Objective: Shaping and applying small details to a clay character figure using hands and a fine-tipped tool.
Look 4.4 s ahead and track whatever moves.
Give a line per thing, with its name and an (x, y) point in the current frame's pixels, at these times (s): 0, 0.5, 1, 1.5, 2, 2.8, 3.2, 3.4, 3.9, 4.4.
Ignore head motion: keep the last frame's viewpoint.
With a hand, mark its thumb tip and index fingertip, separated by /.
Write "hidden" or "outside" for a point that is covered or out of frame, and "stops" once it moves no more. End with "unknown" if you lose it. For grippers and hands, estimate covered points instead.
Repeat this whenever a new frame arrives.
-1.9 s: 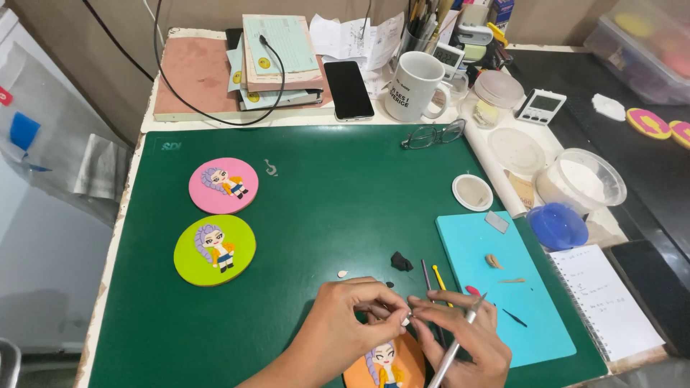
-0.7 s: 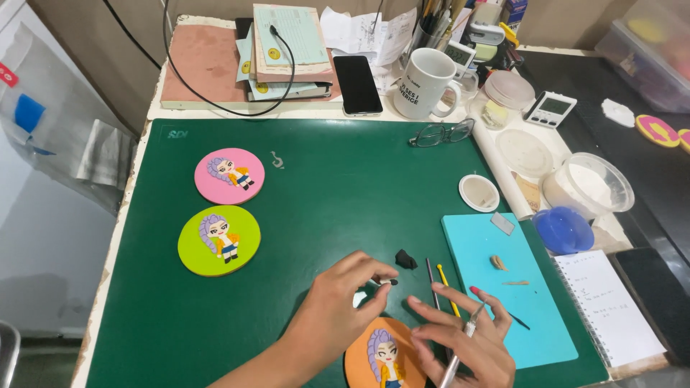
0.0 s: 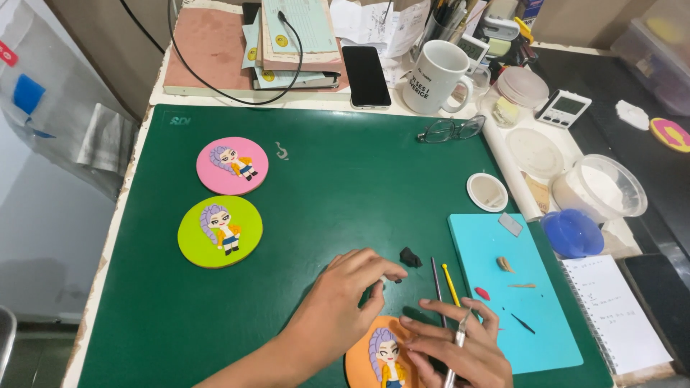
silver craft knife: (456, 352) (453, 351) (434, 353) (428, 353) (430, 354) (430, 354) (450, 355) (442, 358) (452, 356) (442, 356)
left hand: (376, 285)/(403, 278) (376, 286)/(403, 277) (376, 287)/(402, 276) (374, 287)/(401, 275) (374, 287)/(401, 276) (375, 286)/(401, 277) (374, 286)/(400, 277) (374, 286)/(400, 277) (375, 286)/(402, 275) (377, 287)/(402, 256)
right hand: (409, 341)/(404, 349) (400, 344)/(404, 352) (389, 342)/(385, 360) (387, 343)/(377, 358) (385, 347)/(378, 358) (406, 347)/(387, 363) (411, 381)/(410, 375) (403, 378)/(407, 383) (409, 378)/(411, 379) (404, 367)/(406, 386)

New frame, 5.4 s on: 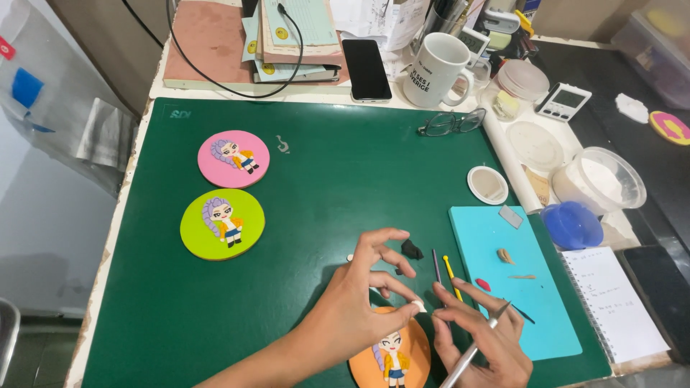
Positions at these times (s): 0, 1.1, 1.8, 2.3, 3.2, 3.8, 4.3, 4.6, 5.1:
silver craft knife: (473, 348) (466, 344) (465, 343) (467, 345) (458, 346) (450, 352) (445, 352) (441, 348) (460, 356)
small white clay piece: (419, 305) (418, 307) (418, 309) (415, 307) (393, 279) (383, 270) stops
left hand: (417, 312)/(405, 239) (418, 312)/(411, 248) (419, 314)/(414, 252) (416, 310)/(414, 253) (392, 284)/(391, 240) (381, 275)/(387, 237) stops
right hand: (438, 313)/(433, 313) (442, 315)/(434, 321) (437, 316)/(434, 322) (443, 313)/(432, 317) (424, 314)/(420, 320) (411, 340)/(405, 338) (414, 333)/(401, 339) (426, 343)/(399, 347) (437, 342)/(410, 349)

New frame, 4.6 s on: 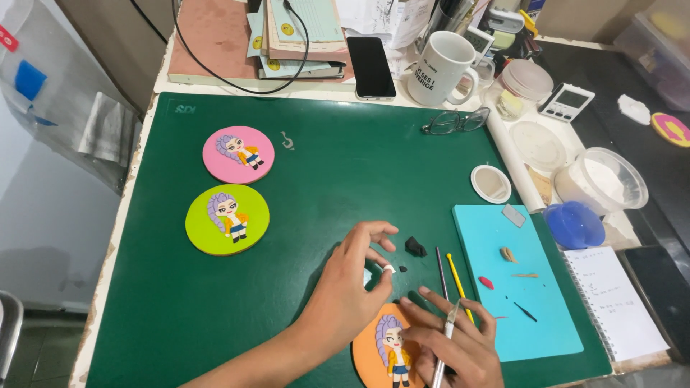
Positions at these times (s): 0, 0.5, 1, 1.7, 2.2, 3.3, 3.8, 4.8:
silver craft knife: (445, 345) (465, 352) (464, 353) (464, 353) (457, 350) (446, 351) (457, 353) (456, 353)
right hand: (430, 340)/(404, 344) (442, 338)/(415, 345) (437, 346)/(418, 358) (429, 351)/(416, 355) (408, 335)/(425, 359) (412, 335)/(430, 366) (408, 367)/(426, 382) (412, 364)/(423, 383)

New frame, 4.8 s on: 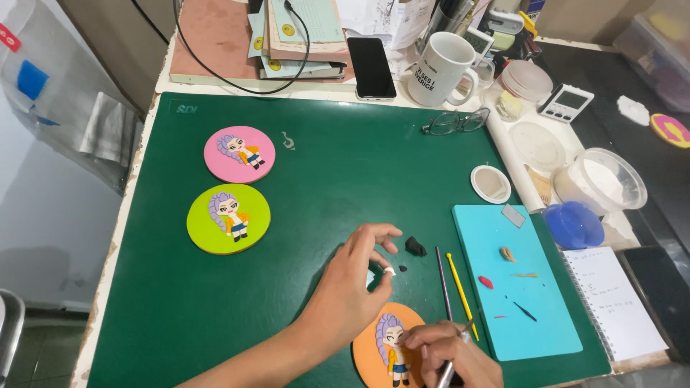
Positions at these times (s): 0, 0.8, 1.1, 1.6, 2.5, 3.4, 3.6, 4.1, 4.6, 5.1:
silver craft knife: (456, 352) (426, 293) (443, 304) (457, 308) (455, 311) (457, 308) (457, 309) (463, 301) stops
small black clay bit: (403, 268) (400, 271) (410, 273) (415, 274) (416, 277) (419, 278) (420, 279) (417, 268) (415, 265) (411, 262)
left hand: (383, 277)/(398, 240) (380, 270)/(393, 260) (405, 273)/(406, 272) (410, 274)/(409, 275) (409, 279)/(408, 281) (412, 279)/(414, 279) (412, 279)/(414, 279) (412, 267)/(421, 270) (410, 265)/(418, 273) (406, 261)/(413, 265)
right hand: (412, 363)/(423, 381) (410, 281)/(405, 271) (415, 280)/(413, 272) (417, 284)/(416, 272) (422, 284)/(419, 281) (424, 283)/(423, 282) (427, 283)/(422, 280) (450, 269)/(432, 261) (453, 269)/(430, 251) (459, 274)/(432, 247)

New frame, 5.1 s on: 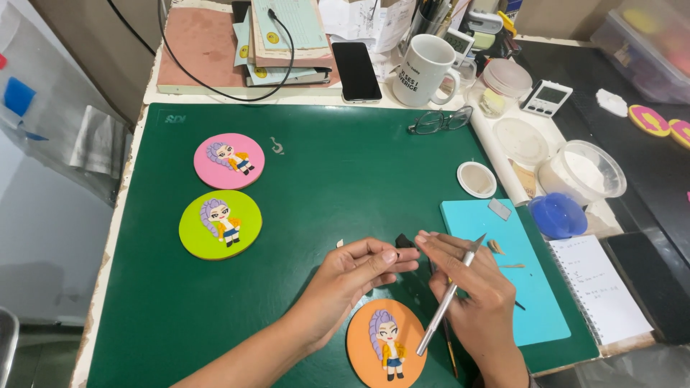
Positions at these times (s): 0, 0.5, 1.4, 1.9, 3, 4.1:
small black clay bit: (398, 255) (408, 267) (411, 270) (396, 257) stops
left hand: (394, 256)/(401, 260) (402, 266)/(406, 271) (405, 269)/(405, 276) (393, 255)/(394, 267) (396, 256)/(386, 269) (394, 255)/(384, 267)
right hand: (447, 266)/(419, 241) (424, 265)/(424, 263) (423, 272)/(421, 271) (432, 259)/(414, 257) (434, 257)/(411, 237) (447, 265)/(420, 258)

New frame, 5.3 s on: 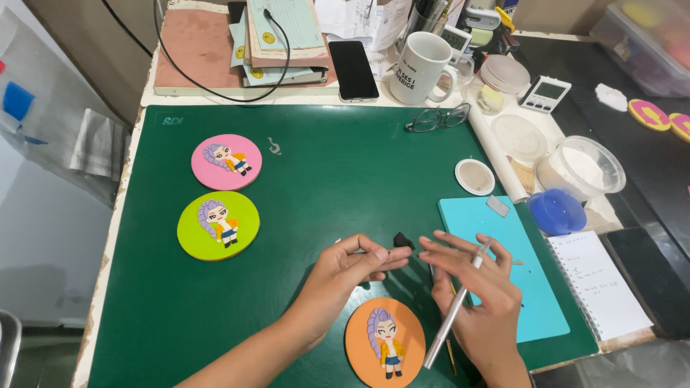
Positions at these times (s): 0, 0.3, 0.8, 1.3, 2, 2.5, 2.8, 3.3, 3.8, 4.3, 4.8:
silver craft knife: (456, 305) (465, 351) (452, 353) (440, 351) (439, 351) (440, 351) (438, 354) (463, 359) (453, 356) (452, 355) (454, 342)
left hand: (387, 251)/(379, 264) (392, 268)/(386, 276) (392, 277)/(384, 278) (388, 276)/(379, 276) (389, 277)/(380, 277) (388, 277)/(381, 277) (388, 278)/(380, 278) (388, 278)/(381, 278) (388, 278)/(381, 279) (389, 280)/(383, 281) (413, 297)/(413, 300)
right hand: (440, 266)/(422, 264) (433, 342)/(418, 327) (388, 380)/(409, 314) (400, 368)/(396, 335) (401, 362)/(397, 334) (401, 362)/(395, 335) (399, 362)/(395, 335) (432, 349)/(417, 333) (416, 360)/(415, 363) (423, 353)/(414, 358) (420, 300)/(420, 306)

